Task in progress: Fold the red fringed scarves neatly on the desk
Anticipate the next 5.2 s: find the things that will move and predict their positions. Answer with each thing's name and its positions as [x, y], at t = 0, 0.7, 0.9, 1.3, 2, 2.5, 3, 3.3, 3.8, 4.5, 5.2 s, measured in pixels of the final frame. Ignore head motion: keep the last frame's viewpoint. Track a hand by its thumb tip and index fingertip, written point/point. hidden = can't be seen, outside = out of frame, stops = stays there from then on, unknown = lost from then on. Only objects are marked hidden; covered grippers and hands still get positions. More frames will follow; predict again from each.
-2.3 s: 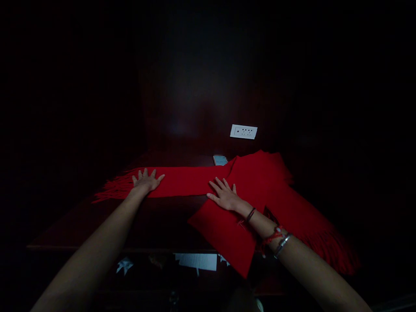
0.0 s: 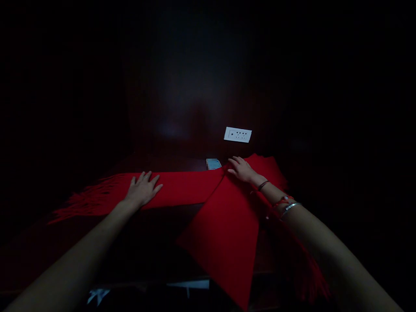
left hand: [162, 184]/[158, 176] [200, 218]/[191, 218] [200, 214]/[192, 218] [200, 214]/[197, 214] [194, 212]/[198, 210] [198, 213]/[199, 213] [200, 207]/[196, 214] [198, 210]/[195, 208] [184, 236]/[201, 224] [201, 226]/[208, 211] [205, 233]/[206, 211]
right hand: [228, 170]/[229, 160] [215, 197]/[208, 194] [214, 194]/[211, 195] [215, 198]/[211, 197] [209, 206]/[201, 199] [209, 203]/[202, 198] [206, 203]/[203, 207] [204, 203]/[199, 203] [212, 227]/[206, 210] [224, 186]/[220, 180] [239, 220]/[230, 207]

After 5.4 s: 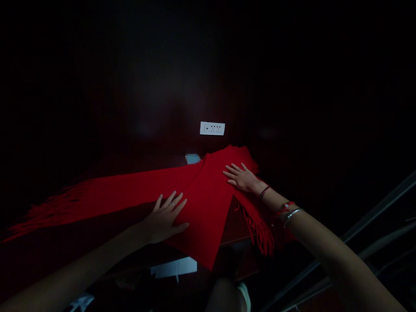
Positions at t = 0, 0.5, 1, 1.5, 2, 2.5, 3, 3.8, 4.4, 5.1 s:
left hand: [188, 224]/[188, 200] [194, 249]/[210, 224] [172, 225]/[183, 202] [166, 218]/[179, 203] [168, 216]/[171, 195] [156, 203]/[156, 191] [147, 201]/[157, 199] [162, 193]/[167, 190] [166, 192]/[166, 193] [151, 194]/[151, 194]
right hand: [227, 181]/[222, 172] [216, 209]/[210, 194] [203, 228]/[204, 204] [174, 237]/[187, 210] [177, 217]/[189, 197] [170, 202]/[172, 190] [173, 196]/[168, 196] [179, 192]/[175, 188] [180, 190]/[179, 192] [180, 192]/[179, 194]

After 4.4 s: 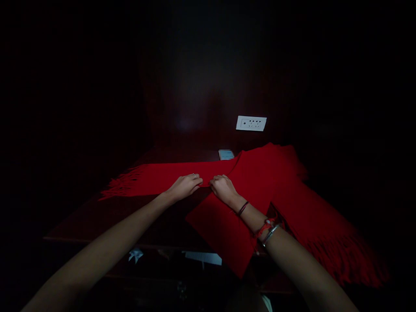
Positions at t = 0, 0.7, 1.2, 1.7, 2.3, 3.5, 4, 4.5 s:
left hand: [199, 185]/[199, 186] [187, 184]/[186, 184] [176, 187]/[177, 177] [168, 184]/[165, 173] [162, 181]/[156, 173] [154, 169]/[152, 165] [154, 168]/[152, 162] [167, 175]/[165, 167]
right hand: [212, 185]/[211, 187] [212, 187]/[210, 189] [189, 180]/[191, 169] [180, 184]/[188, 173] [178, 183]/[186, 173] [175, 170]/[178, 164] [199, 168]/[203, 161] [212, 167]/[216, 161]

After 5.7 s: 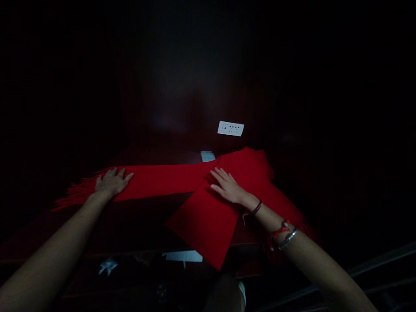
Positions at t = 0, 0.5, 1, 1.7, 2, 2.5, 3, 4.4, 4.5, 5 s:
red fringed scarf: [188, 184] [188, 184] [188, 184] [188, 184] [188, 184] [188, 184] [192, 182] [191, 191] [190, 192] [182, 193]
left hand: [133, 174]/[124, 168] [156, 180]/[160, 174] [196, 205]/[205, 192] [201, 193]/[208, 183] [201, 190]/[205, 181] [158, 178]/[158, 169] [128, 174]/[124, 171] [173, 198]/[175, 194] [172, 186]/[179, 181] [153, 191]/[156, 179]
right hand: [212, 187]/[211, 172] [198, 211]/[196, 197] [240, 190]/[237, 175] [242, 177]/[241, 165] [213, 184]/[212, 172] [207, 185]/[206, 172] [193, 199]/[194, 187] [192, 189]/[195, 180] [196, 186]/[204, 177] [181, 191]/[189, 180]

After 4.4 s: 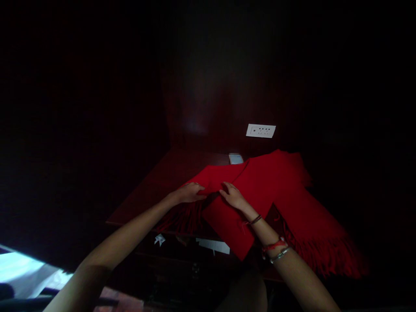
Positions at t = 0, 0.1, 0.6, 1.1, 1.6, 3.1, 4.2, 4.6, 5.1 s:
red fringed scarf: [220, 191] [219, 191] [212, 192] [202, 186] [204, 187] [211, 185] [212, 185] stops
left hand: [205, 196]/[207, 193] [205, 186]/[210, 182] [190, 188]/[192, 178] [184, 184]/[183, 175] [174, 202]/[186, 193] [197, 181]/[200, 172] [200, 185]/[204, 183] [202, 191]/[209, 175] [202, 184]/[199, 172]
right hand: [221, 190]/[224, 182] [225, 187]/[231, 179] [212, 190]/[218, 181] [205, 184]/[208, 174] [208, 186]/[201, 186] [210, 180]/[208, 180] [210, 179]/[208, 179] [213, 177]/[212, 176] [216, 175]/[215, 175]

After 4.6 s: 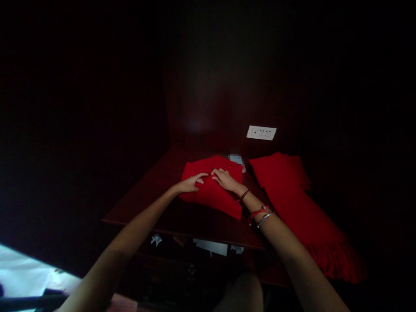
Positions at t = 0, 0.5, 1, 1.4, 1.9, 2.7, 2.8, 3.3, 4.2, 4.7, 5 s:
red fringed scarf: [213, 184] [214, 184] [217, 182] [218, 184] [216, 181] [215, 182] [214, 180] [213, 181] [215, 181] [223, 188] [222, 187]
left hand: [201, 191]/[208, 175] [201, 185]/[199, 172] [203, 182]/[202, 175] [207, 180]/[205, 169] [204, 181]/[204, 177] [207, 185]/[207, 185] [206, 184]/[206, 184] [207, 183]/[206, 182] [202, 181]/[199, 182] [211, 197]/[209, 186] [207, 198]/[207, 184]
right hand: [212, 178]/[211, 177] [215, 176]/[214, 176] [208, 171]/[207, 170] [242, 185]/[241, 184] [235, 186]/[231, 181] [232, 186]/[228, 184] [231, 190]/[229, 189] [223, 192]/[220, 190] [233, 186]/[233, 190] [248, 188]/[247, 185] [250, 207]/[243, 184]

